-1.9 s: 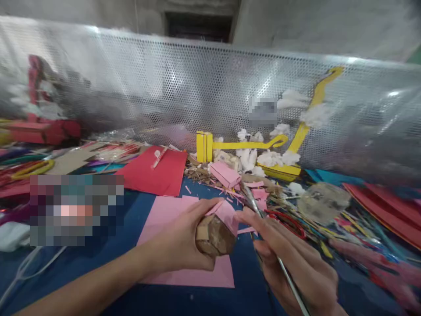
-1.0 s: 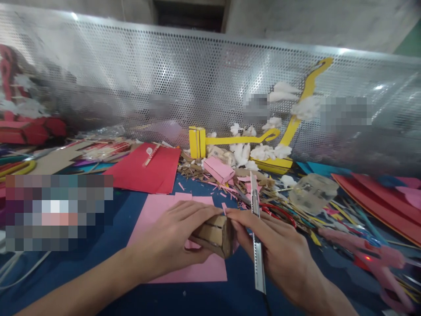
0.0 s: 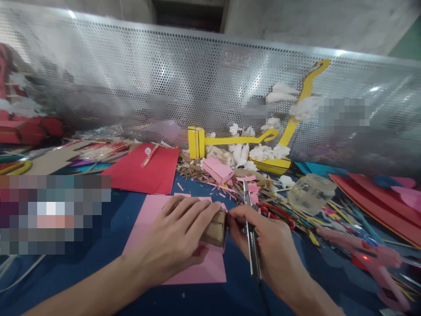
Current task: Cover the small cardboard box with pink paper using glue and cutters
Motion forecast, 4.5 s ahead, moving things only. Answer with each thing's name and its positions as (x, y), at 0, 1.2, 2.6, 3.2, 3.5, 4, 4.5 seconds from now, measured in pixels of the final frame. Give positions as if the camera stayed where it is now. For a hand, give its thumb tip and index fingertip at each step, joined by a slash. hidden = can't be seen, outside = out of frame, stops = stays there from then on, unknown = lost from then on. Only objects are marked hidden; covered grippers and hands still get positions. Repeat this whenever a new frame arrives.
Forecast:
small cardboard box partly covered in pink paper: (208, 228) (206, 225) (197, 215) (198, 216) (199, 216) stops
silver utility knife: (251, 230) (246, 229) (243, 260) (225, 240) (225, 239) (232, 247) (236, 253)
left hand: (201, 234)/(219, 207) (198, 235)/(216, 207) (197, 236)/(196, 190) (196, 235)/(200, 193) stops
right hand: (231, 222)/(229, 228) (231, 219)/(227, 226) (233, 247)/(217, 236) (239, 261)/(210, 235) (238, 261)/(208, 233) (239, 254)/(215, 228) (236, 246)/(217, 223)

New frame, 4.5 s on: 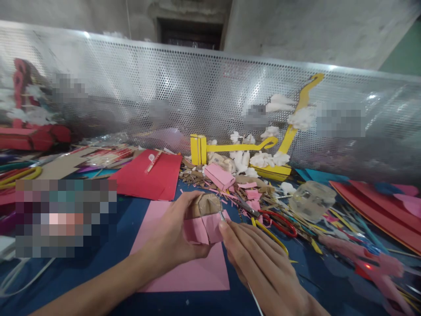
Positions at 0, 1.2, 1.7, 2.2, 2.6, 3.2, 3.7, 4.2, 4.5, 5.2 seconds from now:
silver utility knife: (239, 259) (228, 243) (258, 256) (231, 243) (229, 242) (242, 258) (251, 255) (245, 257) (241, 254) (281, 246)
left hand: (208, 238)/(204, 198) (203, 240)/(202, 198) (208, 234)/(200, 195) (206, 235)/(200, 196) (206, 234)/(202, 196) (206, 235)/(200, 197) (208, 236)/(202, 198) (210, 236)/(203, 198) (210, 237)/(202, 198) (201, 244)/(206, 196)
right hand: (239, 252)/(220, 229) (243, 261)/(213, 230) (244, 233)/(230, 220) (246, 257)/(217, 232) (245, 257)/(217, 229) (238, 246)/(218, 226) (237, 234)/(225, 216) (234, 235)/(224, 215) (230, 236)/(216, 221) (259, 227)/(246, 223)

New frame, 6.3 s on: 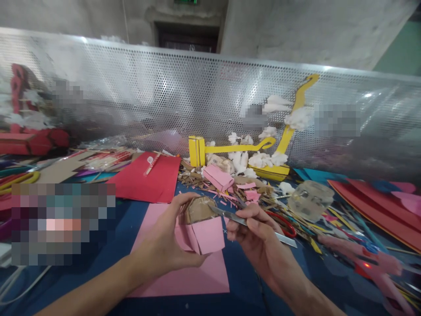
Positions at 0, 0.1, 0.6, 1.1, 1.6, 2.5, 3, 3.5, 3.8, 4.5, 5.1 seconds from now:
small cardboard box partly covered in pink paper: (200, 226) (200, 225) (200, 226) (200, 229) (200, 229) (199, 228) (200, 224) (199, 223) (206, 246) (209, 252) (206, 244)
silver utility knife: (253, 226) (254, 227) (252, 227) (253, 227) (254, 229) (260, 236) (260, 256) (268, 242) (254, 237) (260, 241) (278, 226)
left hand: (202, 249)/(198, 197) (201, 249)/(198, 197) (204, 250)/(199, 199) (199, 252)/(200, 201) (196, 252)/(200, 202) (196, 254)/(199, 199) (199, 252)/(199, 197) (202, 250)/(204, 193) (199, 280)/(215, 210) (200, 289)/(215, 216) (199, 277)/(213, 211)
right hand: (246, 219)/(242, 218) (246, 218)/(242, 217) (244, 220)/(239, 217) (243, 219)/(238, 216) (242, 218)/(237, 218) (239, 228)/(232, 223) (244, 242)/(228, 231) (245, 227)/(231, 215) (232, 226)/(224, 220) (237, 225)/(230, 230) (256, 212)/(255, 217)

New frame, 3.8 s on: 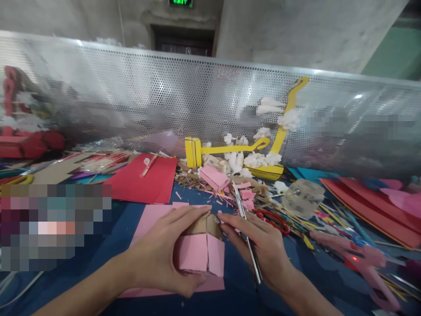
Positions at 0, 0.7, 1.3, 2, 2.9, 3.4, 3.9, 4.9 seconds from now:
small cardboard box partly covered in pink paper: (201, 245) (204, 250) (201, 242) (201, 234) (199, 227) stops
silver utility knife: (247, 233) (252, 238) (269, 223) (278, 232) (254, 253) (249, 254) (248, 259) (248, 263)
left hand: (194, 278)/(209, 209) (196, 287)/(210, 215) (195, 275)/(208, 210) (195, 264)/(199, 204) (201, 256)/(197, 200) (200, 259)/(197, 201) (198, 257)/(195, 200) (202, 257)/(199, 201)
right hand: (226, 224)/(218, 218) (231, 223)/(224, 228) (249, 209)/(248, 215) (284, 221)/(240, 196) (229, 245)/(220, 235) (237, 242)/(223, 238) (232, 245)/(219, 237) (237, 249)/(220, 233)

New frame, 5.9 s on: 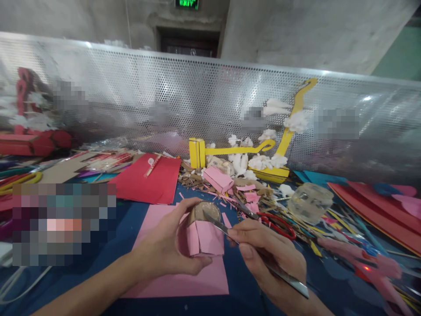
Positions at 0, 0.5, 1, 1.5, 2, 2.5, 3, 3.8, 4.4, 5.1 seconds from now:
small cardboard box partly covered in pink paper: (203, 229) (203, 229) (205, 230) (206, 231) (208, 239) (209, 249) (212, 253) (211, 248) (205, 243) (201, 237)
silver utility knife: (254, 254) (251, 251) (251, 250) (255, 247) (277, 244) (257, 243) (260, 244) (264, 240) (244, 238) (240, 228)
left hand: (204, 258)/(201, 202) (202, 259)/(201, 202) (204, 258)/(203, 203) (207, 263)/(205, 204) (205, 270)/(208, 207) (200, 269)/(219, 221) (199, 269)/(218, 224) (194, 263)/(216, 219) (193, 259)/(215, 218) (189, 247)/(211, 214)
right hand: (241, 243)/(230, 241) (236, 242)/(226, 239) (236, 239)/(225, 233) (251, 234)/(229, 224) (264, 236)/(249, 209) (234, 234)/(227, 233) (232, 229)/(229, 233) (234, 227)/(232, 226) (230, 229)/(217, 220) (226, 226)/(217, 220)

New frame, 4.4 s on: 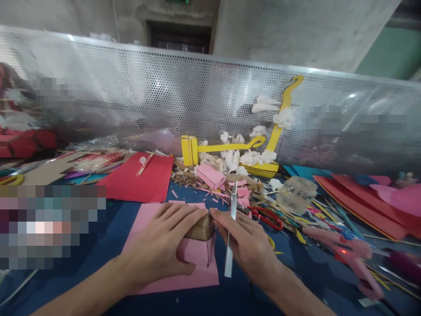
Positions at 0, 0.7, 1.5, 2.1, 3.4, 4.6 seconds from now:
small cardboard box partly covered in pink paper: (195, 238) (192, 232) (197, 237) (197, 237) (193, 231) (190, 226)
silver utility knife: (232, 231) (229, 222) (237, 230) (235, 227) (241, 235) (234, 229)
left hand: (185, 254)/(205, 213) (181, 243)/(201, 209) (186, 255)/(206, 211) (185, 255)/(205, 212) (190, 237)/(202, 210) (193, 234)/(213, 217)
right hand: (219, 223)/(206, 215) (215, 220)/(207, 215) (221, 217)/(219, 223) (221, 216)/(215, 217) (215, 224)/(214, 231) (218, 229)/(217, 233)

